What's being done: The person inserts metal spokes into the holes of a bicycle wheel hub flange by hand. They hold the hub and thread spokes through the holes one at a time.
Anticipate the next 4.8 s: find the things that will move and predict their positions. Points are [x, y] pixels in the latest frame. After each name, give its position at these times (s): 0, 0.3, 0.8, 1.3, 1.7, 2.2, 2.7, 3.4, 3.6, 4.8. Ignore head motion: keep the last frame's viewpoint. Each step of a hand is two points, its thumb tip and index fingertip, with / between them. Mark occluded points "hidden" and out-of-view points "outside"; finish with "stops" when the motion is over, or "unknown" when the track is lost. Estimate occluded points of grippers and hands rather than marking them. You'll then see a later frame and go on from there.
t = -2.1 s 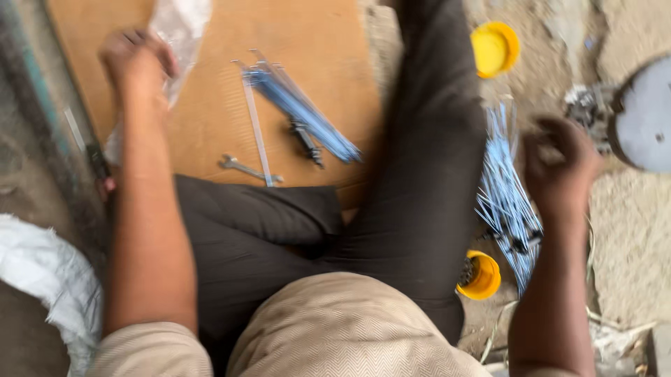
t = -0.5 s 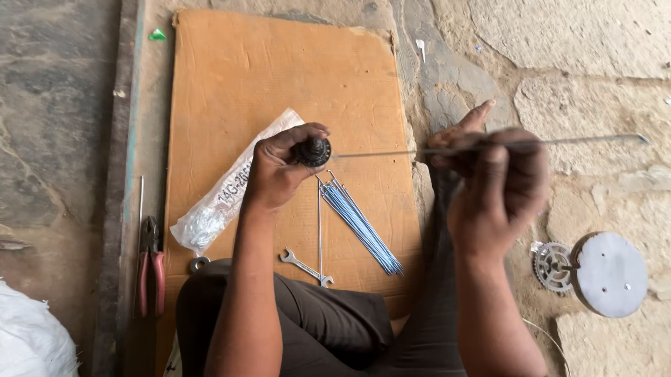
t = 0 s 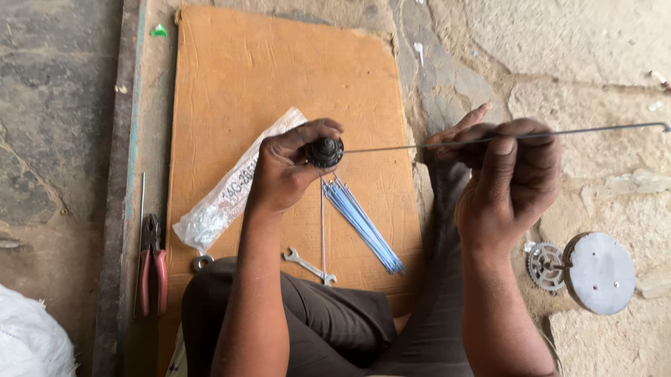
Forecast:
black bicycle wheel hub: [325, 152] [328, 157] [344, 173] [333, 174] [331, 173] [325, 167] [323, 166] [332, 170] [333, 175] [338, 185]
single metal spoke: [505, 137] [511, 145] [389, 152] hidden hidden hidden hidden hidden hidden hidden
small bunch of metal spokes: hidden hidden hidden hidden hidden [365, 212] [500, 167] [475, 156] [446, 123] [439, 127]
left hand: [334, 167]/[335, 139] [336, 171]/[338, 142] [348, 182]/[353, 160] [336, 189]/[343, 151] [335, 188]/[337, 149] [328, 185]/[329, 145] [327, 176]/[331, 148] [335, 186]/[342, 156] [336, 188]/[344, 158] [338, 197]/[349, 167]
right hand: [505, 140]/[497, 139] [508, 144]/[500, 143] [399, 157]/[397, 156] [353, 223]/[360, 214] [353, 220]/[364, 212] [370, 215]/[370, 214] [504, 160]/[517, 153] [495, 144]/[522, 135] [430, 125]/[450, 121] [417, 136]/[433, 127]

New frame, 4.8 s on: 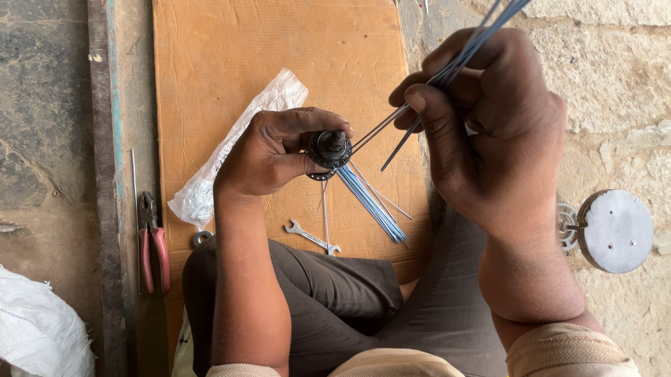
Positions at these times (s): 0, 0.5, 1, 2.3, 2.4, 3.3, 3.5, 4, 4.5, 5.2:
black bicycle wheel hub: [329, 151] [330, 152] [330, 158] [327, 162] [326, 161] [357, 155] [364, 147] [323, 134] [320, 139] [309, 137]
small bunch of metal spokes: [449, 73] [426, 91] [506, 77] [512, 87] [512, 90] [401, 119] [410, 100] [352, 119] hidden hidden
small bunch of metal spokes: hidden hidden hidden hidden hidden hidden hidden hidden [375, 187] [477, 107]
left hand: [330, 164]/[341, 130] [326, 167]/[341, 127] [324, 167]/[339, 131] [322, 170]/[333, 89] [321, 172]/[332, 89] [352, 165]/[367, 106] [352, 151]/[380, 118] [339, 128]/[343, 118] [332, 131]/[341, 113] [322, 130]/[331, 113]
right hand: [421, 87]/[441, 73] [401, 108]/[418, 51] [488, 71]/[515, 69] [498, 84]/[508, 88] [497, 84]/[507, 89] [329, 204]/[334, 142] [333, 171]/[337, 152] [365, 182]/[374, 169] [376, 189]/[381, 186] [517, 83]/[511, 90]

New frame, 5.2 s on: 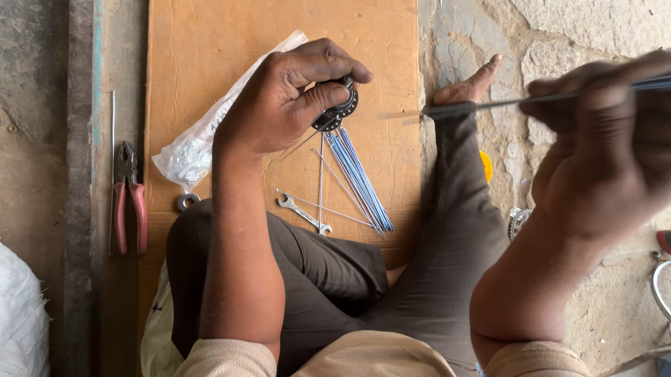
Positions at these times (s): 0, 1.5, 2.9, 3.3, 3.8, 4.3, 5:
black bicycle wheel hub: [334, 103] [336, 113] [347, 124] [344, 119] [335, 110] stops
small bunch of metal spokes: [529, 101] [495, 64] [403, 71] [404, 66] [414, 124] [424, 144] [445, 67]
left hand: [351, 97]/[364, 80] [348, 105]/[365, 93] [361, 105]/[373, 93] [357, 102]/[371, 89] [346, 90]/[365, 75] [342, 88]/[363, 71] [347, 88]/[364, 58]
right hand: [582, 81]/[572, 88] [511, 52]/[522, 42] [398, 83]/[402, 62] [392, 94]/[406, 35] [425, 121]/outside [428, 131]/[405, 70] [458, 52]/[469, 38]

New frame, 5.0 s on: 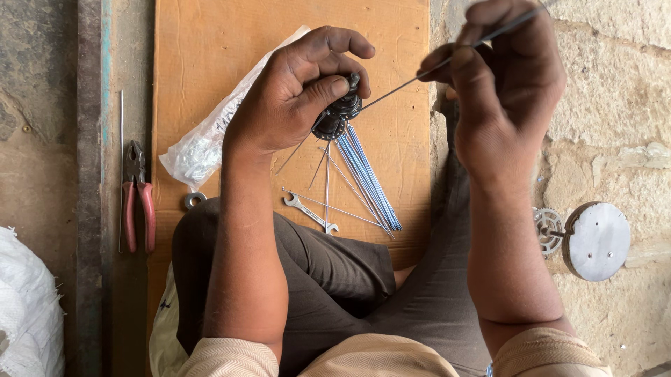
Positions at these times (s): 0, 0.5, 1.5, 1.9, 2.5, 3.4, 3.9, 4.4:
black bicycle wheel hub: [338, 108] [330, 98] [323, 102] [322, 110] stops
small bunch of metal spokes: [449, 61] [354, 78] hidden hidden hidden hidden hidden hidden
small bunch of metal spokes: hidden hidden [513, 85] [471, 69] [487, 85] [486, 96] [434, 90] [409, 124]
left hand: [349, 83]/[366, 53] [335, 73]/[328, 6] [331, 73]/[336, 13] [337, 80]/[339, 17] [330, 80]/[320, 1] [333, 88]/[328, 4] [333, 90]/[329, 4] [329, 87]/[326, 7]
right hand: [461, 45]/[473, 30] [377, 136]/[386, 127] [626, 67]/[626, 59] [548, 30]/[515, 30] [557, 74]/[542, 49] [483, 85]/[492, 91] [460, 75]/[467, 68] [388, 131]/[387, 122]

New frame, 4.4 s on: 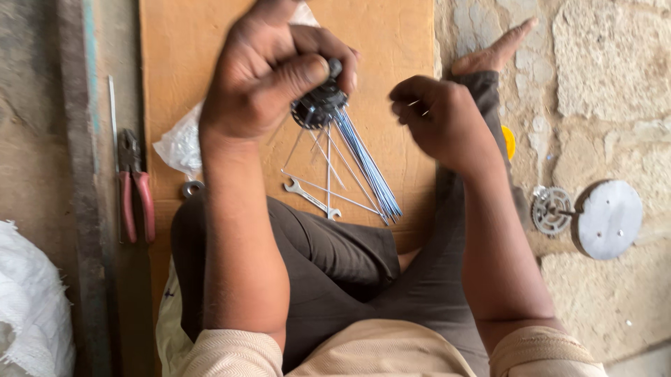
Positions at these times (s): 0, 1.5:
small bunch of metal spokes: [417, 107] [315, 184]
right hand: [394, 115]/[393, 104] [323, 188]/[325, 183]

